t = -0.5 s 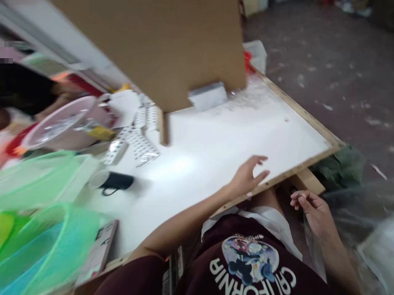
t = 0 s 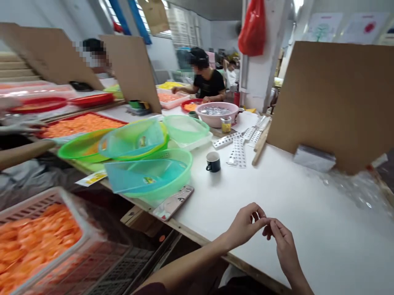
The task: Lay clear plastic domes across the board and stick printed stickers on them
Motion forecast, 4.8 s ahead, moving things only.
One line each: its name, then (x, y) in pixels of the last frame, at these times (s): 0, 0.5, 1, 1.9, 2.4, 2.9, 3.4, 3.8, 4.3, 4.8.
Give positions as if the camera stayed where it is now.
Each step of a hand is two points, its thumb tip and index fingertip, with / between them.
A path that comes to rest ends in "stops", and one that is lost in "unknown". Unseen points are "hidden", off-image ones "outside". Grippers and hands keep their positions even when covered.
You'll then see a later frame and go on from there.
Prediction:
light green plastic colander: (186, 130) (186, 130) (186, 130) (186, 130) (186, 130) (186, 130) (186, 130) (186, 130) (194, 118) (203, 104)
translucent blue plastic scoop: (145, 175) (145, 175) (145, 175) (145, 175) (145, 175) (142, 176) (141, 175) (139, 174) (128, 176) (128, 176)
left hand: (267, 218)/(263, 220) (173, 156)/(174, 154) (158, 185)/(167, 185) (181, 181)/(181, 184) (220, 195)/(223, 191) (154, 187)/(159, 181) (136, 196)/(147, 193) (142, 191)/(147, 188) unknown
right hand: (271, 219)/(263, 225) (255, 218)/(254, 220) (256, 221)/(256, 222) (254, 220)/(253, 222) (300, 225)/(297, 226) (295, 228)/(294, 228) (243, 202)/(241, 204) (193, 193)/(193, 195) (226, 206)/(226, 211) (275, 199)/(268, 203)

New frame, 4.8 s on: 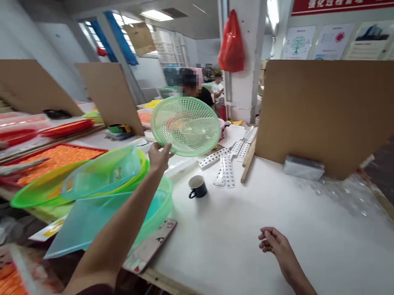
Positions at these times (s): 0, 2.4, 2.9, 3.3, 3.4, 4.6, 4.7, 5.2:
light green plastic colander: (185, 126) outside outside outside outside outside outside outside
left hand: (175, 139)/(173, 142) outside outside unknown
right hand: (267, 230)/(262, 233) outside outside outside outside outside outside outside

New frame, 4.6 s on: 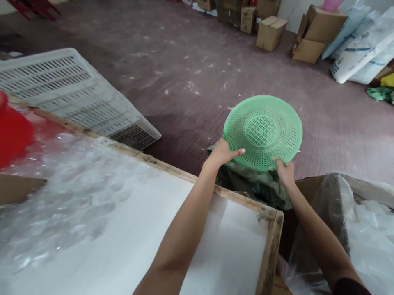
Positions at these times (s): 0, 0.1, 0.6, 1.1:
light green plastic colander: (263, 133) (260, 139) (274, 165) (260, 179)
green woven sack: (254, 182) (254, 182) (245, 164) (247, 154)
right hand: (276, 160)/(275, 163) (272, 165)/(270, 166) (288, 183)/(288, 187) (278, 193)/(276, 193)

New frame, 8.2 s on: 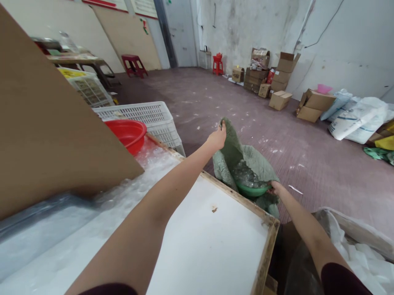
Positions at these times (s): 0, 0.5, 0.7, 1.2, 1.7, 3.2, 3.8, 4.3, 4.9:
light green plastic colander: hidden hidden hidden (240, 187) (247, 184) (245, 174) (248, 179) (251, 174) (245, 163)
green woven sack: (241, 166) (243, 165) (239, 167) (236, 170) (236, 164) (232, 157) (230, 157) (224, 161) (247, 202)
batch of clear plastic domes: hidden hidden hidden (237, 185) (249, 180) (245, 175) (249, 179) (252, 172) (247, 161)
left hand: (221, 144)/(225, 121) (225, 148)/(235, 139) (214, 153)/(221, 140) (222, 162)/(228, 162) (227, 141)/(234, 132) (226, 144)/(231, 144) (221, 148)/(226, 137) (222, 154)/(220, 150) (199, 168)/(207, 162)

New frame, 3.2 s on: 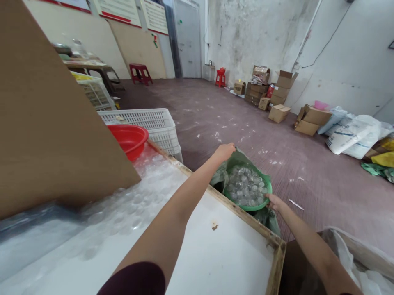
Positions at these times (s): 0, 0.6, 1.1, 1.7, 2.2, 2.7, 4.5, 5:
light green plastic colander: (247, 187) (251, 192) (253, 186) (249, 174) (200, 200) (172, 198) hidden hidden
green woven sack: (237, 168) (234, 168) (227, 172) (253, 219) stops
batch of clear plastic domes: (246, 187) (249, 191) (252, 184) (248, 173) (200, 200) (173, 204) outside outside
left hand: (229, 154)/(234, 155) (224, 158)/(229, 147) (224, 164)/(222, 160) (200, 178)/(209, 173) outside/(98, 294) (155, 292)/outside unknown
right hand: (262, 192)/(261, 196) (264, 198)/(264, 202) (268, 191)/(268, 196) (271, 180)/(271, 179) (227, 190)/(230, 192) (197, 179)/(199, 184) unknown

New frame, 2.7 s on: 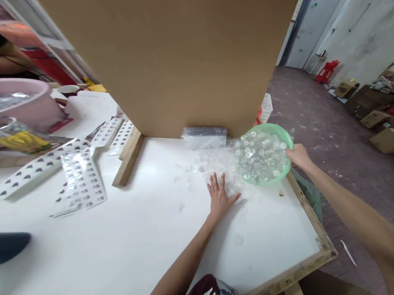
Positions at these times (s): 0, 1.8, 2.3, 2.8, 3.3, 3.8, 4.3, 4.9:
light green plastic colander: (265, 154) outside outside outside stops
batch of clear plastic domes: (260, 158) (225, 193) (225, 193) (225, 193) (225, 193) (227, 192) (223, 206) (203, 215)
left hand: (239, 193)/(222, 173) (180, 248)/(173, 218) unknown
right hand: (286, 153)/(286, 156) outside outside (154, 254)/(151, 230) (226, 233)/(240, 208) (220, 211)/(224, 194) (208, 219)/(215, 199) (182, 244)/(183, 223)

